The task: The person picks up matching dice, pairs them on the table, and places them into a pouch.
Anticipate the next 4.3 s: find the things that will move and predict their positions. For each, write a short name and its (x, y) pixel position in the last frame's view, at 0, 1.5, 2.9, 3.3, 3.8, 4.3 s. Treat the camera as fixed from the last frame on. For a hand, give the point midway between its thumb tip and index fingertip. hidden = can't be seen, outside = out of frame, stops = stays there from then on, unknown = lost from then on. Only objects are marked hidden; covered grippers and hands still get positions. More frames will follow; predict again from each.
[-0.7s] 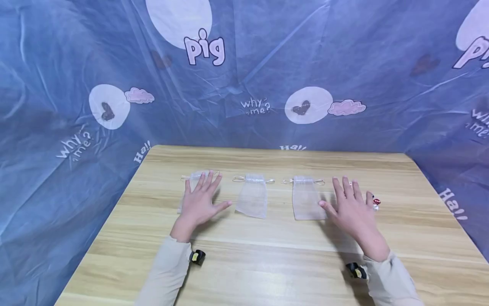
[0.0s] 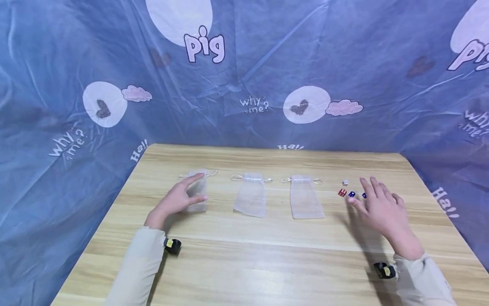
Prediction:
white die: hidden (370, 206) (379, 208) (384, 206) (360, 203) (331, 207)
left hand: (208, 187) (201, 200) stops
right hand: (362, 188) (382, 204) (386, 206) (390, 205) (364, 203) (335, 210)

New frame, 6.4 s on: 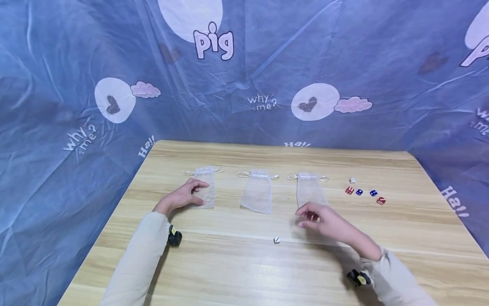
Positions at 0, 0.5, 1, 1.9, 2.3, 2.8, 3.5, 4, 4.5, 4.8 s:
white die: (352, 180) (352, 180) (352, 180) (352, 181) (353, 181) (357, 182) (356, 187) (326, 210) (303, 229) (295, 234)
right hand: (305, 223) (355, 188) (369, 179) (361, 182) (358, 183) (363, 183) (363, 189) (333, 213) (309, 234) (301, 240)

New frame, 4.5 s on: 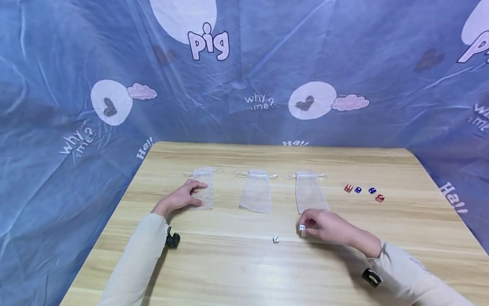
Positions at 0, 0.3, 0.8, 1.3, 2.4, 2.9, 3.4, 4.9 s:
white die: (302, 228) (294, 233) (288, 237) stops
left hand: (209, 196) (208, 196) (208, 196) (208, 196) (205, 187) (187, 183) (190, 188) (198, 187)
right hand: (308, 233) (299, 239) (293, 243) (292, 241) (269, 200) (232, 184) (217, 184) (214, 183)

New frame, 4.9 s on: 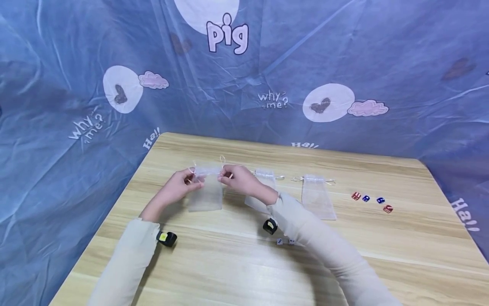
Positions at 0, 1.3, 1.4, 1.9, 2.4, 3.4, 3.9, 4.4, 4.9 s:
white die: (292, 241) (292, 241) (292, 241) (292, 241) (292, 241) (294, 242) (259, 204) (226, 193) hidden
sheer white drawstring pouch: (207, 189) (215, 203) (215, 203) (217, 203) (218, 201) (220, 202) (218, 202) stops
left hand: (205, 183) (219, 199) (221, 200) (223, 204) (227, 202) stops
right hand: (222, 180) (227, 196) (227, 195) (235, 191) (277, 210) (297, 247) (264, 209) (228, 196) (225, 189)

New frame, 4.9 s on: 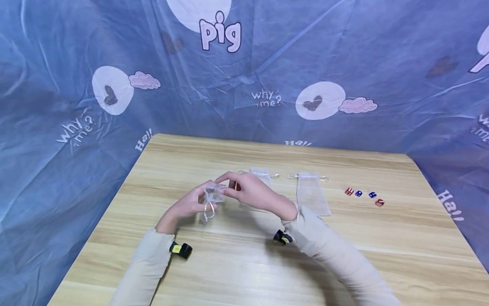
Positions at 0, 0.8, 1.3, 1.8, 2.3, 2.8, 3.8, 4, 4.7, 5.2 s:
white die: (277, 239) (277, 239) (277, 239) (278, 239) (275, 222) (245, 200) hidden hidden hidden (222, 204)
left hand: (224, 199) (223, 199) (222, 199) (224, 199) (224, 199) (223, 199) (222, 200) (223, 200) (222, 200) (213, 188)
right hand: (222, 189) (264, 217) (279, 242) (280, 245) (278, 228) (247, 203) (226, 187) (227, 191) (222, 195) (226, 191)

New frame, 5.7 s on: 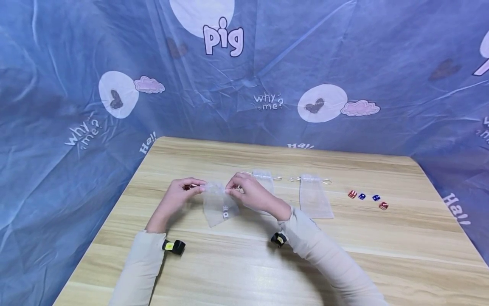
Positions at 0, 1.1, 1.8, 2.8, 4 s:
white die: (225, 208) (219, 206) (216, 207) (209, 199) hidden
white die: (225, 215) (219, 213) (215, 214) (206, 204) (207, 203)
sheer white drawstring pouch: (217, 204) (216, 199) (213, 200) (207, 191) (208, 187)
left hand: (208, 187) (203, 191) (207, 196) (203, 184) (246, 178)
right hand: (231, 193) (233, 193) (227, 196) (222, 191) (278, 177)

